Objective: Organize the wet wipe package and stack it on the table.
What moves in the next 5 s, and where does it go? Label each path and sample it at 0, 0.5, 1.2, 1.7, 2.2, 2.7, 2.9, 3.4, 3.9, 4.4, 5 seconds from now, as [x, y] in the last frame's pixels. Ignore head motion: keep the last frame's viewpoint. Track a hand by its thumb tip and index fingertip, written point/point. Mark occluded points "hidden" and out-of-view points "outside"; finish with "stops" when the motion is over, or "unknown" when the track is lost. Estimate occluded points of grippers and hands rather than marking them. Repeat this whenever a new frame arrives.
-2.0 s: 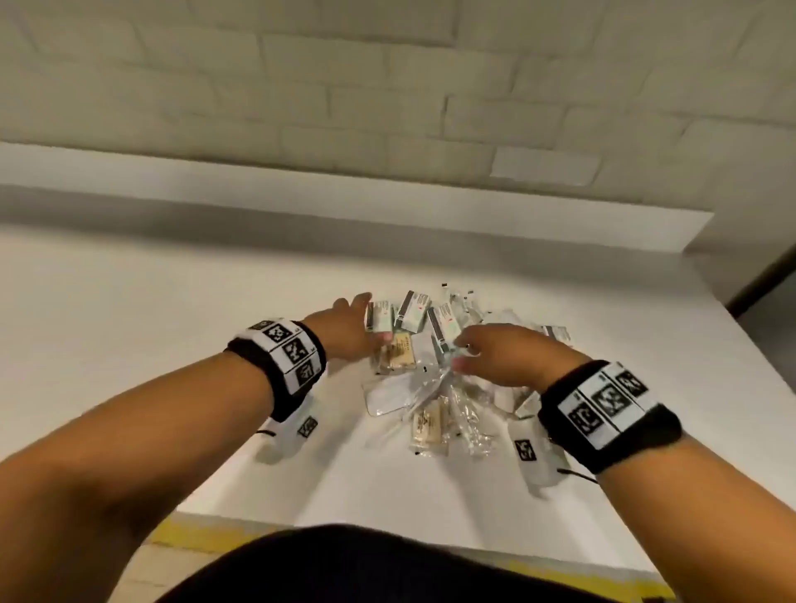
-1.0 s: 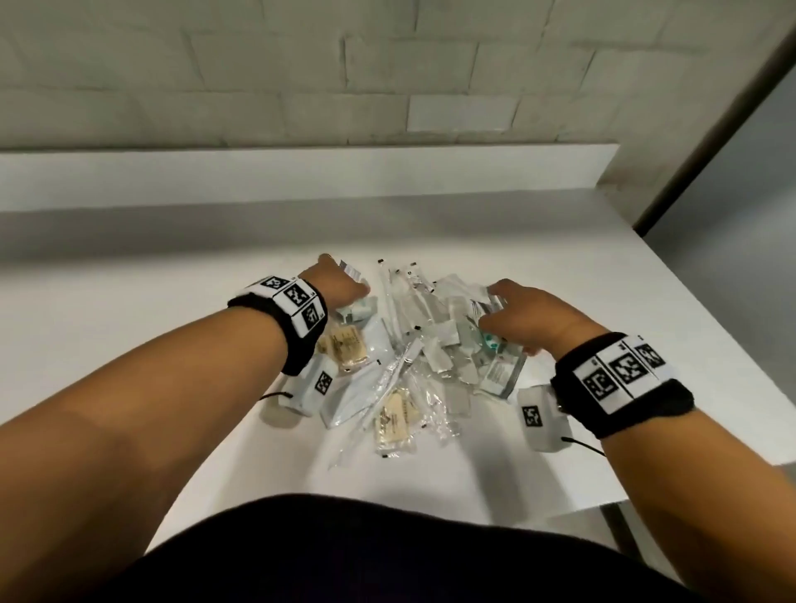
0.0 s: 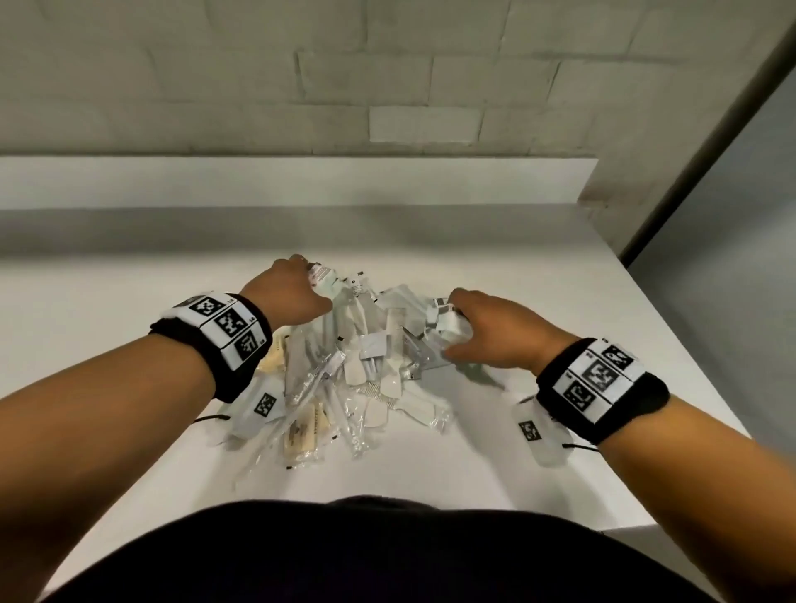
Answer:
teal and white wet wipe pack: [325, 281] [328, 309] [77, 366] [56, 373] [32, 380] outside outside outside outside outside outside
teal and white wet wipe pack: [449, 323] [443, 302] [139, 363] [162, 341] [184, 321] hidden hidden hidden hidden [91, 336] [71, 305]
left hand: [326, 302]/[307, 272] [331, 329]/[309, 292] [108, 393]/[98, 340] [42, 339]/[55, 345] [100, 388]/[102, 350] [90, 380]/[88, 332] [65, 352]/[62, 290] [60, 360]/[59, 321] [81, 365]/[77, 340] [106, 403]/[120, 364] [108, 404]/[108, 372]
right hand: [444, 352]/[448, 319] [451, 321]/[455, 288] [175, 373]/[167, 337] [76, 363]/[77, 337] [125, 414]/[138, 382] [127, 358]/[143, 344] [116, 339]/[133, 328] [125, 343]/[113, 301] [80, 337]/[111, 309] [107, 350]/[149, 301] [155, 297]/[141, 285]

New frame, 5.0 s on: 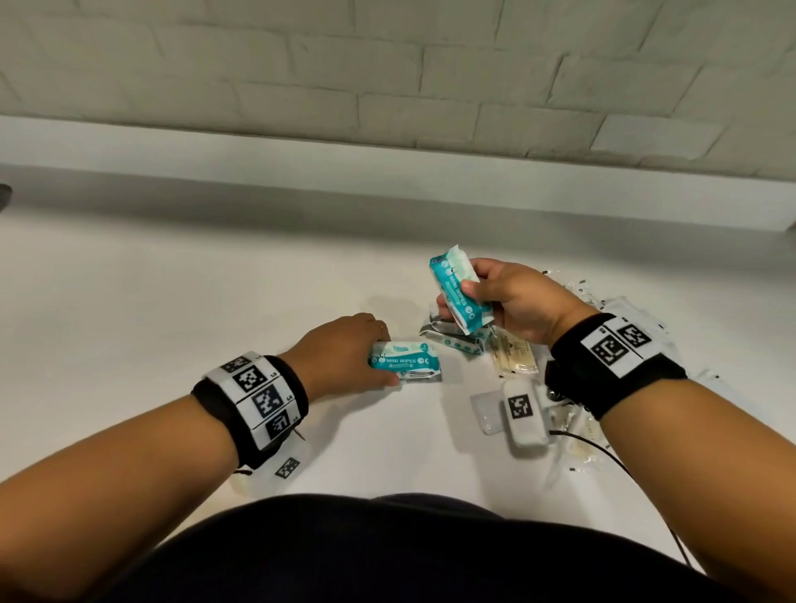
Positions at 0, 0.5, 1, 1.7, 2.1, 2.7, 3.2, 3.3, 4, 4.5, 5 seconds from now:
teal and white wet wipe pack: [406, 383] [406, 383] [406, 383] [406, 383] [406, 383] [406, 383] [406, 383] [406, 383] [406, 383] [392, 377] [372, 304]
teal and white wet wipe pack: hidden [409, 377] [409, 377] [409, 377] [409, 377] [409, 377] [409, 377] [409, 377] [409, 377] [390, 375] [384, 327]
teal and white wet wipe pack: [405, 359] [404, 363] [403, 368] [403, 368] [403, 368] [403, 368] [403, 368] [403, 368] [403, 368] [392, 365] [386, 338]
teal and white wet wipe pack: [460, 290] [404, 352] [403, 351] [401, 359] [401, 359] [401, 359] [401, 359] [401, 359] [401, 359] [391, 362] [386, 351]
teal and white wet wipe pack: [448, 333] [452, 328] [456, 323] [440, 294] [413, 291] [408, 339] [399, 347] [399, 347] [399, 347] [395, 350] [387, 363]
teal and white wet wipe pack: [463, 344] [463, 344] [463, 344] [463, 344] [463, 344] [444, 317] [435, 290] [429, 296] [401, 336] [395, 335] [388, 379]
left hand: [402, 380]/[387, 349] [396, 389]/[386, 296] [404, 371]/[388, 337] [426, 311]/[411, 241] [435, 317]/[419, 245] [410, 365]/[403, 319] [427, 314]/[415, 277] [423, 317]/[410, 283] [380, 320]/[354, 306] [402, 344]/[392, 355] [392, 400]/[377, 311]
right hand: [461, 286]/[444, 273] [400, 344]/[395, 332] [462, 351]/[460, 300] [445, 303]/[435, 259] [403, 283]/[417, 258] [448, 332]/[434, 293] [445, 317]/[446, 271] [439, 319]/[436, 275] [416, 294]/[428, 276] [399, 336]/[400, 342] [396, 393]/[394, 309]

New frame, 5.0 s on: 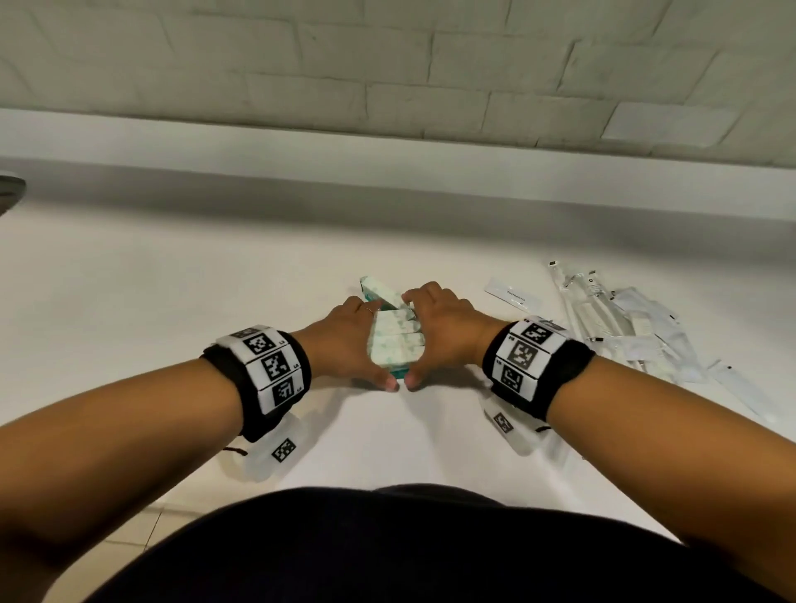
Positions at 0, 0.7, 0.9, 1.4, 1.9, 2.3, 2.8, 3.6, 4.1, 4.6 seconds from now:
teal and white wet wipe pack: [383, 293] [378, 304] [374, 306] [391, 306] [391, 306] [384, 309] [406, 352] [402, 330] [373, 232] [380, 190]
teal and white wet wipe pack: [396, 316] [380, 316] [378, 316] [392, 318] [392, 318] [387, 319] [406, 344] [402, 322] [373, 225] [380, 182]
teal and white wet wipe pack: [397, 327] [387, 330] [381, 329] [393, 331] [393, 331] [390, 329] [406, 337] [402, 314] [373, 219] [381, 175]
teal and white wet wipe pack: [397, 339] [393, 345] [385, 345] [394, 345] [394, 345] [392, 340] [406, 330] [403, 306] [372, 211] [381, 167]
teal and white wet wipe pack: [397, 353] [396, 362] [388, 360] [396, 360] [396, 360] [393, 353] [408, 322] [404, 298] [373, 204] [382, 161]
teal and white wet wipe pack: [398, 369] [403, 376] [391, 375] [397, 374] [397, 374] [399, 374] [409, 308] [407, 284] [376, 193] [383, 150]
left hand: [402, 389]/[386, 302] [391, 388]/[350, 275] [390, 395]/[356, 284] [388, 399]/[355, 299] [389, 398]/[354, 296] [392, 382]/[370, 282] [403, 307]/[398, 333] [399, 275]/[394, 307] [369, 185]/[364, 212] [377, 138]/[373, 171]
right hand: [405, 383]/[403, 299] [388, 316]/[380, 295] [401, 398]/[381, 294] [416, 407]/[427, 298] [413, 397]/[419, 287] [405, 379]/[386, 301] [407, 316]/[411, 322] [416, 274]/[419, 308] [380, 184]/[387, 220] [387, 142]/[392, 174]

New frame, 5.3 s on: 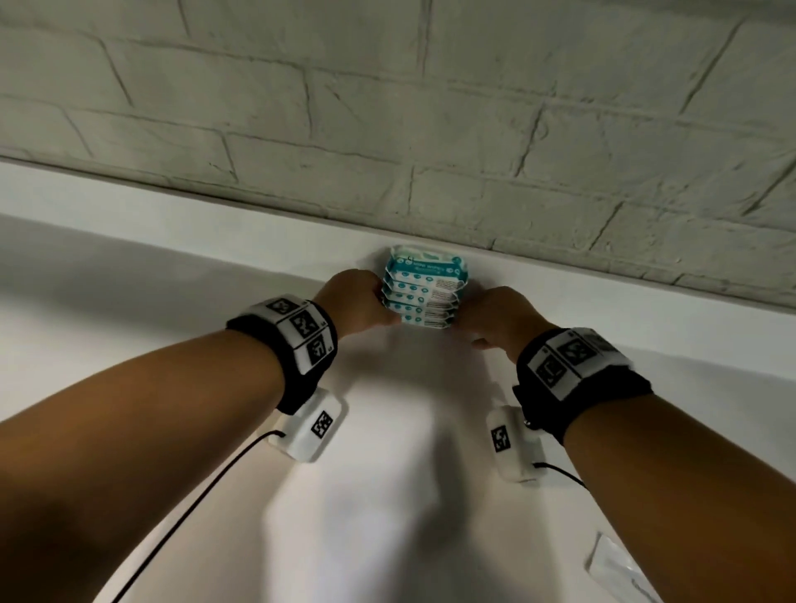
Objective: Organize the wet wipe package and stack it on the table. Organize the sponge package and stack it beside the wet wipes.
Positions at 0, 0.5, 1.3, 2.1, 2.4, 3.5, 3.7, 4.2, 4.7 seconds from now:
left hand: [400, 318]/[386, 308] [399, 310]/[387, 298] [393, 285]/[389, 255] [416, 411]/[413, 403] outside outside outside outside outside
right hand: [456, 326]/[456, 316] [436, 316]/[447, 295] [446, 291]/[474, 269] [664, 480]/[669, 459] outside outside outside outside outside

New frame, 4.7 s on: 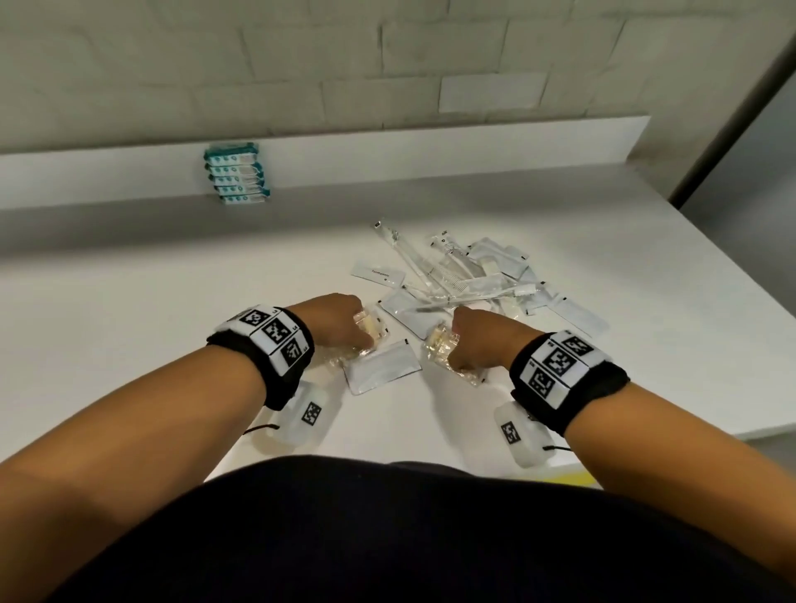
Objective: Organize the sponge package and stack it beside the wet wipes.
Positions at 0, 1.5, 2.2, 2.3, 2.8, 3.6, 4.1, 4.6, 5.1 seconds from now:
beige sponge in clear wrapper: [448, 349] [409, 272] [385, 268] [389, 282] [368, 266] [304, 357] [275, 363] stops
beige sponge in clear wrapper: [366, 328] [373, 272] [340, 271] [339, 271] [314, 258] [215, 306] [219, 318] [265, 294] [269, 326]
left hand: [370, 340]/[355, 321] [403, 298]/[403, 270] [376, 284]/[371, 271] [373, 283]/[368, 275] [350, 262]/[344, 256] [197, 254]/[258, 285] [224, 249]/[278, 282] [235, 280]/[244, 295] [261, 293]/[259, 306]
right hand: [458, 360]/[457, 331] [422, 249]/[418, 231] [395, 251]/[398, 253] [397, 271]/[399, 271] [383, 265]/[383, 264] [315, 336]/[303, 332] [245, 286]/[249, 279] [294, 269]/[287, 269] [292, 291]/[286, 293]

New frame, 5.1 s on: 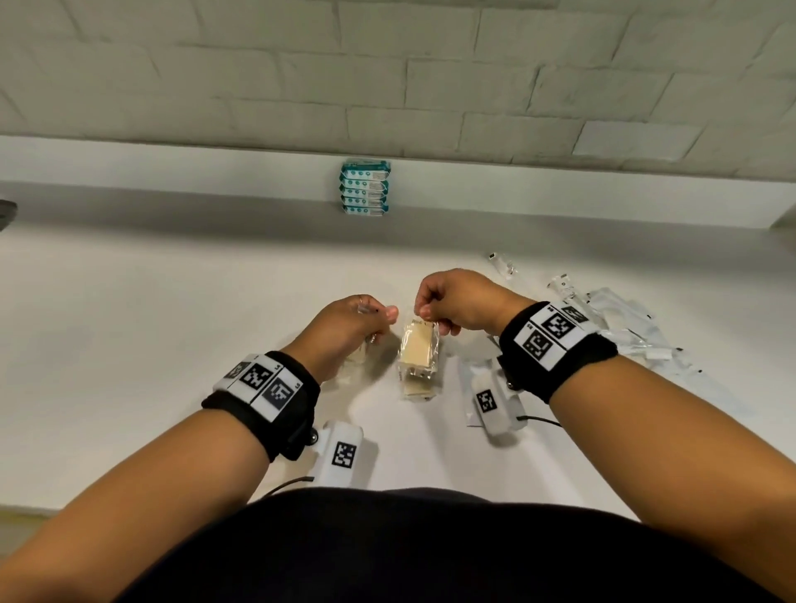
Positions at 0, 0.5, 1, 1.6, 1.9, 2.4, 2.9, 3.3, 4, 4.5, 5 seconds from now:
beige sponge in clear wrapper: [418, 346] [406, 366] [406, 366] [406, 366] [406, 366] [406, 366] [413, 366] [409, 365] stops
beige sponge in clear wrapper: [358, 354] [363, 327] [391, 296] [413, 304] [425, 349] [429, 349] [477, 360] [467, 348] [442, 312] [421, 348] [405, 358]
beige sponge in clear wrapper: hidden [356, 361] [356, 335] [356, 343] [351, 344] hidden hidden hidden hidden [356, 315] [359, 291]
left hand: [396, 308]/[391, 320] [349, 254]/[392, 295] [386, 288]/[387, 291] [396, 304]/[389, 297] [388, 295]/[391, 296] [411, 373]/[414, 369] [411, 365]/[410, 362] [416, 335]/[414, 340] [429, 322]/[419, 325] [334, 245]/[374, 270] [331, 228]/[369, 241]
right hand: [422, 311]/[418, 313] [363, 324]/[367, 299] [415, 321]/[414, 322] [414, 288]/[413, 282] [423, 279]/[421, 278] [429, 332]/[443, 317] [472, 334]/[472, 334] [471, 362]/[480, 326] [445, 286]/[449, 284] [406, 318]/[409, 320] [357, 300]/[363, 300]

